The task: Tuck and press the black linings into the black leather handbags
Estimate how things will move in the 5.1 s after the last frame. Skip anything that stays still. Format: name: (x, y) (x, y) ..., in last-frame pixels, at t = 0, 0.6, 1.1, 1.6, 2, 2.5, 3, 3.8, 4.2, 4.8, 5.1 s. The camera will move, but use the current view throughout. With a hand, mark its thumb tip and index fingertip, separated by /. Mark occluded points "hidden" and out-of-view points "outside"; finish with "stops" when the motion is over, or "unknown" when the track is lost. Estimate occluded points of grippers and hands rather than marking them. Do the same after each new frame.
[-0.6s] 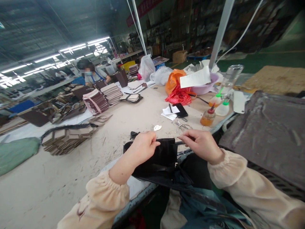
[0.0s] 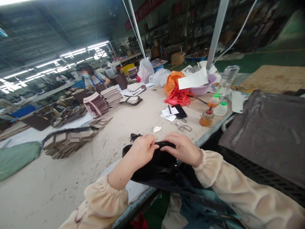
left hand: (157, 145)/(152, 148) (158, 147)/(153, 149) (149, 146)/(147, 149) (148, 145)/(146, 149) (148, 144)/(146, 148) (145, 149)/(141, 144) (137, 148)/(133, 144) (135, 143)/(133, 149) (136, 142)/(134, 148) (136, 143)/(133, 150) (136, 144)/(133, 151)
right hand: (162, 148)/(161, 144) (164, 145)/(167, 149) (164, 145)/(168, 149) (164, 145)/(166, 149) (157, 148)/(159, 144) (158, 142)/(165, 146) (159, 143)/(166, 147) (159, 142)/(165, 145) (158, 142)/(165, 146) (157, 145)/(164, 148) (152, 150)/(158, 146)

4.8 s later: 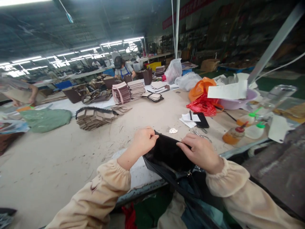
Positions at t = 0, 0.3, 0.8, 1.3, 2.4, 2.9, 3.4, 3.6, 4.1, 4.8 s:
black leather handbag with black lining: (172, 163) (171, 164) (171, 165) (173, 167) (177, 169) (177, 169) (174, 169) (170, 170) (177, 180) (179, 169)
left hand: (157, 136)/(153, 142) (157, 137)/(154, 142) (159, 138)/(155, 144) (160, 140)/(157, 145) (159, 135)/(156, 140) (160, 132)/(158, 136) (157, 136)/(154, 140) (154, 139)/(151, 143) (156, 141)/(153, 145) (163, 135)/(160, 140)
right hand: (179, 144)/(184, 149) (173, 147)/(177, 146) (173, 146)/(182, 152) (168, 145)/(176, 150) (171, 143)/(172, 143) (179, 140)/(181, 143) (166, 143)/(173, 146) (162, 142)/(170, 146) (165, 148)/(172, 152) (167, 139)/(173, 145)

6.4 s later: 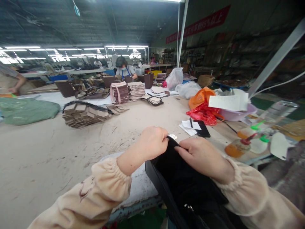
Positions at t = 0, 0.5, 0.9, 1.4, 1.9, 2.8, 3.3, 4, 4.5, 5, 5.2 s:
black leather handbag with black lining: (184, 187) (182, 185) (186, 187) (179, 191) (185, 189) (183, 186) (184, 186) (184, 184) stops
left hand: (166, 139)/(163, 143) (165, 144)/(163, 147) (161, 152)/(159, 139) (151, 150)/(160, 136) (169, 142)/(172, 135) (169, 136)/(165, 139) (168, 137)/(164, 140) (168, 139)/(168, 140) (166, 142)/(170, 134) (169, 138)/(168, 142) (169, 138)/(168, 143)
right hand: (178, 147)/(185, 156) (171, 140)/(174, 148) (175, 139)/(176, 146) (175, 143)/(176, 148) (180, 140)/(181, 147) (178, 141)/(181, 149) (176, 142)/(180, 148) (176, 138)/(180, 146) (176, 137)/(179, 145) (176, 137)/(177, 142) (176, 136)/(178, 142)

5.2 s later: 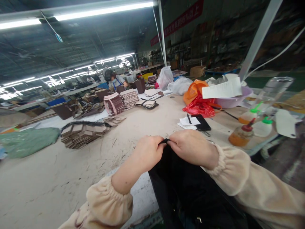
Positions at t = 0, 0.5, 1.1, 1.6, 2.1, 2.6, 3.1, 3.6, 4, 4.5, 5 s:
black leather handbag with black lining: (187, 190) (188, 189) (194, 198) (203, 218) outside outside (174, 226) (174, 228) (170, 228) (174, 223) (173, 221)
left hand: (164, 144)/(164, 148) (164, 144)/(166, 146) (167, 143)/(166, 141) (178, 199)/(154, 158) (132, 211)/(147, 161) (148, 171)/(152, 156) (146, 171)/(146, 172) (145, 186)/(149, 174) (137, 178)/(138, 182) (137, 169)/(133, 183) (143, 161)/(144, 158)
right hand: (170, 141)/(174, 146) (171, 140)/(175, 145) (178, 152)/(181, 155) (187, 168)/(186, 168) (190, 180)/(189, 177) (186, 190)/(185, 183) (153, 161)/(150, 160) (149, 165)/(146, 163) (149, 163)/(146, 162) (152, 158)/(148, 159) (152, 157)/(149, 159)

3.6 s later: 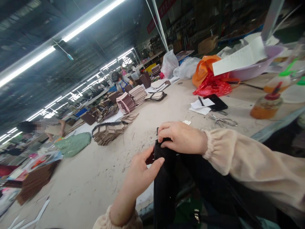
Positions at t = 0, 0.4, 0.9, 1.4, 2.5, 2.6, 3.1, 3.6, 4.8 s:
black leather handbag with black lining: (191, 186) (188, 187) (191, 184) (190, 183) (189, 181) (189, 182) (190, 181) (191, 181) (193, 179)
left hand: (162, 160)/(165, 152) (156, 156)/(157, 159) (155, 149)/(154, 160) (158, 142)/(159, 142) (158, 146)/(162, 145) (158, 146)/(161, 145) (160, 144)/(158, 151) (160, 142)/(159, 150) (165, 138)/(167, 136)
right hand: (163, 144)/(161, 144) (164, 143)/(161, 144) (165, 139)/(163, 140) (165, 138)/(164, 141) (164, 138)/(164, 139) (164, 138)/(164, 138) (164, 137)/(165, 138) (164, 137)/(165, 136) (177, 134)/(172, 134)

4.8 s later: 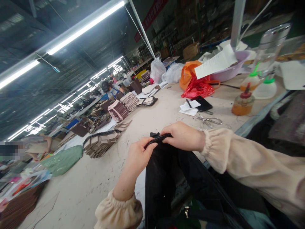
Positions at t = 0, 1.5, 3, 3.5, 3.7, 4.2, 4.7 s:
black leather handbag with black lining: (184, 183) (184, 177) (184, 178) (181, 178) (182, 180) (185, 176) (186, 174)
left hand: (154, 144)/(157, 142) (154, 139)/(155, 140) (157, 140)/(158, 142) (157, 141)/(159, 141) (160, 142)/(162, 141) (159, 139)/(160, 141) (158, 138)/(159, 141)
right hand: (165, 139)/(161, 139) (165, 134)/(167, 136) (163, 138)/(162, 140) (162, 138)/(163, 143) (162, 138)/(162, 142) (169, 135)/(159, 128) (168, 135)/(160, 129)

